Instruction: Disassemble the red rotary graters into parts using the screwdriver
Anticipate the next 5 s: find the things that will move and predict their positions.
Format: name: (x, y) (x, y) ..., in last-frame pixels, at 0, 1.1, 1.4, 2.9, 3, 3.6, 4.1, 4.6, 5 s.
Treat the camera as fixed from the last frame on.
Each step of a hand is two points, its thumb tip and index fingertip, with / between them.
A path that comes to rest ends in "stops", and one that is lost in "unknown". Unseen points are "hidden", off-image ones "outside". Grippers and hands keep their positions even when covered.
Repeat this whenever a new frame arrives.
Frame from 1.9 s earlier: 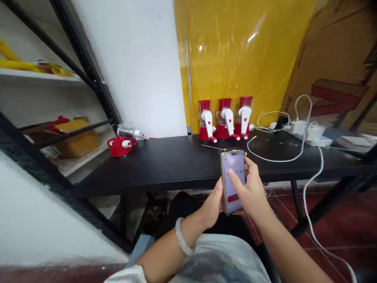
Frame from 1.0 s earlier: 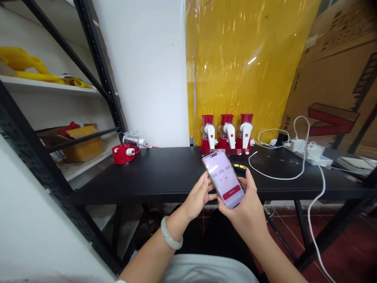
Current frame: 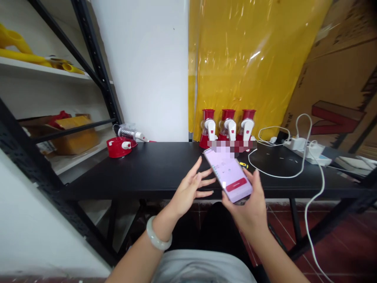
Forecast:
smartphone: (228, 173) hidden hidden (267, 141) stops
red grater base: (204, 141) (204, 141) (204, 141) (203, 139) (204, 140) (186, 140) stops
clear plastic grater housing: (207, 125) (207, 125) (207, 125) (205, 123) (203, 124) (189, 125) (189, 130) stops
red food pusher: (209, 114) (209, 114) (209, 114) (205, 112) (203, 113) (189, 111) (191, 112) (190, 113) (192, 106)
white crank with red grip: (212, 132) (212, 132) (212, 132) (206, 139) (200, 140) (170, 131) stops
left hand: (201, 173)/(201, 160) (130, 177)/(132, 161) (124, 178)/(128, 164) (216, 125)/(199, 117) (211, 124)/(199, 118) (185, 127)/(188, 117) (185, 132)/(193, 120) (184, 132)/(191, 121) (184, 133)/(190, 123)

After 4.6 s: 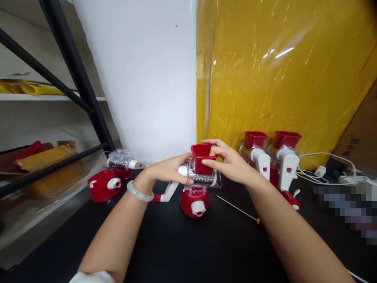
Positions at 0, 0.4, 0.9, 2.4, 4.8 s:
red grater base: (194, 204) (194, 204) (194, 203) (195, 213) (195, 213)
clear plastic grater housing: (201, 176) (202, 174) (198, 169) (196, 176) (196, 176)
red food pusher: (203, 157) (208, 146) (223, 153) hidden (215, 172)
white crank with red grip: (168, 193) (169, 191) (168, 191) (167, 186) (157, 181)
left hand: (194, 183)/(204, 157) (194, 183)/(203, 161) (191, 182)/(198, 159) (176, 164)/(176, 168) (178, 167)/(180, 172)
right hand: (203, 162)/(214, 165) (211, 148)/(220, 155) (221, 152)/(225, 150) (214, 172)/(214, 170) (196, 184)/(195, 181)

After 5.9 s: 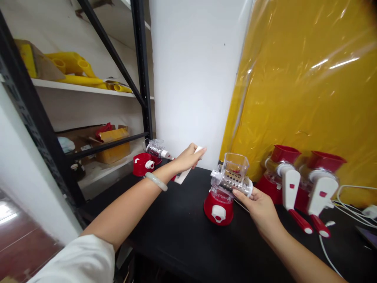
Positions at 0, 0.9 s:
white crank with red grip: (186, 170) (179, 183)
metal grating drum: (235, 183) (269, 197)
left hand: (208, 149)/(199, 154) (201, 184)/(195, 180)
right hand: (233, 189)/(232, 184) (286, 195)/(277, 201)

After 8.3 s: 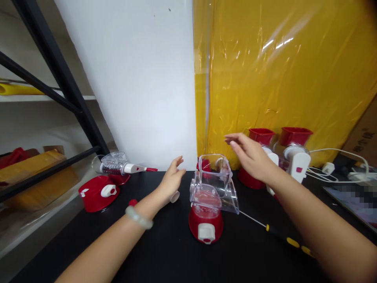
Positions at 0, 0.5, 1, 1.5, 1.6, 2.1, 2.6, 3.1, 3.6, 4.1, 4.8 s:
red grater base: (206, 225) (208, 226) (208, 222) (207, 216) (206, 215) (190, 200) (162, 168) (160, 171) stops
clear plastic grater housing: (213, 187) (215, 188) (215, 185) (233, 151) (234, 154) (234, 197) (212, 208) (210, 208) (206, 205) stops
left hand: (185, 176)/(182, 160) (220, 252)/(200, 195) (214, 248)/(201, 202) (212, 247)/(194, 194) (211, 247)/(192, 192) (191, 217)/(174, 175) (172, 168)/(154, 162) (172, 169)/(148, 168) (170, 168)/(149, 169) (163, 168)/(148, 164) (158, 163)/(152, 158)
right hand: (229, 146)/(223, 140) (195, 178)/(201, 155) (200, 181)/(198, 156) (244, 144)/(250, 119) (243, 146)/(248, 121) (221, 194)/(211, 171) (204, 210)/(195, 187) (200, 211)/(195, 186) (196, 210)/(192, 186) (203, 213)/(192, 178) (210, 210)/(197, 175)

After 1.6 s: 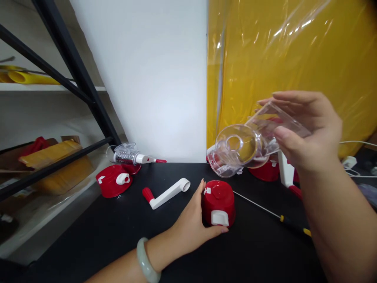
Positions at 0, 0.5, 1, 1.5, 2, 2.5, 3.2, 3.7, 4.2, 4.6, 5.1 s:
red grater base: (219, 204) (202, 189) (173, 158) (170, 162) (172, 162) (172, 163) (171, 163) (172, 164) (171, 163) (168, 162) (168, 165)
clear plastic grater housing: (250, 142) (248, 187) (224, 198) (221, 198) (217, 195) stops
left hand: (226, 233)/(204, 181) (205, 204)/(185, 165) (183, 159)/(165, 152) (181, 160)/(159, 158) (180, 159)/(159, 159) (174, 158)/(158, 155) (169, 154)/(162, 148) (173, 159)/(174, 154) (177, 160)/(168, 152) (171, 160)/(172, 152) (171, 166)/(177, 156)
right hand: (270, 128)/(279, 100) (240, 180)/(227, 158) (221, 197)/(210, 175) (217, 197)/(209, 174) (211, 197)/(205, 174) (219, 200)/(205, 167) (225, 197)/(210, 164) stops

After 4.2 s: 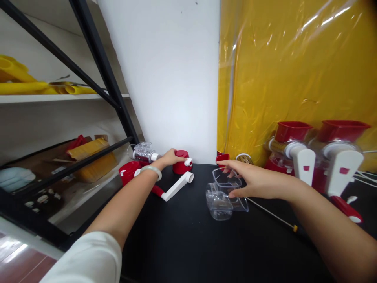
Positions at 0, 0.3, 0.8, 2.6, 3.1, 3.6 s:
clear plastic grater housing: (224, 196) (224, 195) (225, 195) (195, 172) (181, 166) (185, 169)
black and yellow screwdriver: (295, 228) (295, 228) (295, 228) hidden (263, 194) (254, 198)
left hand: (187, 159)/(179, 152) (182, 158)/(183, 152) (182, 165)/(188, 155) (183, 166)/(198, 168) (169, 164)/(182, 162) (175, 164)/(185, 166)

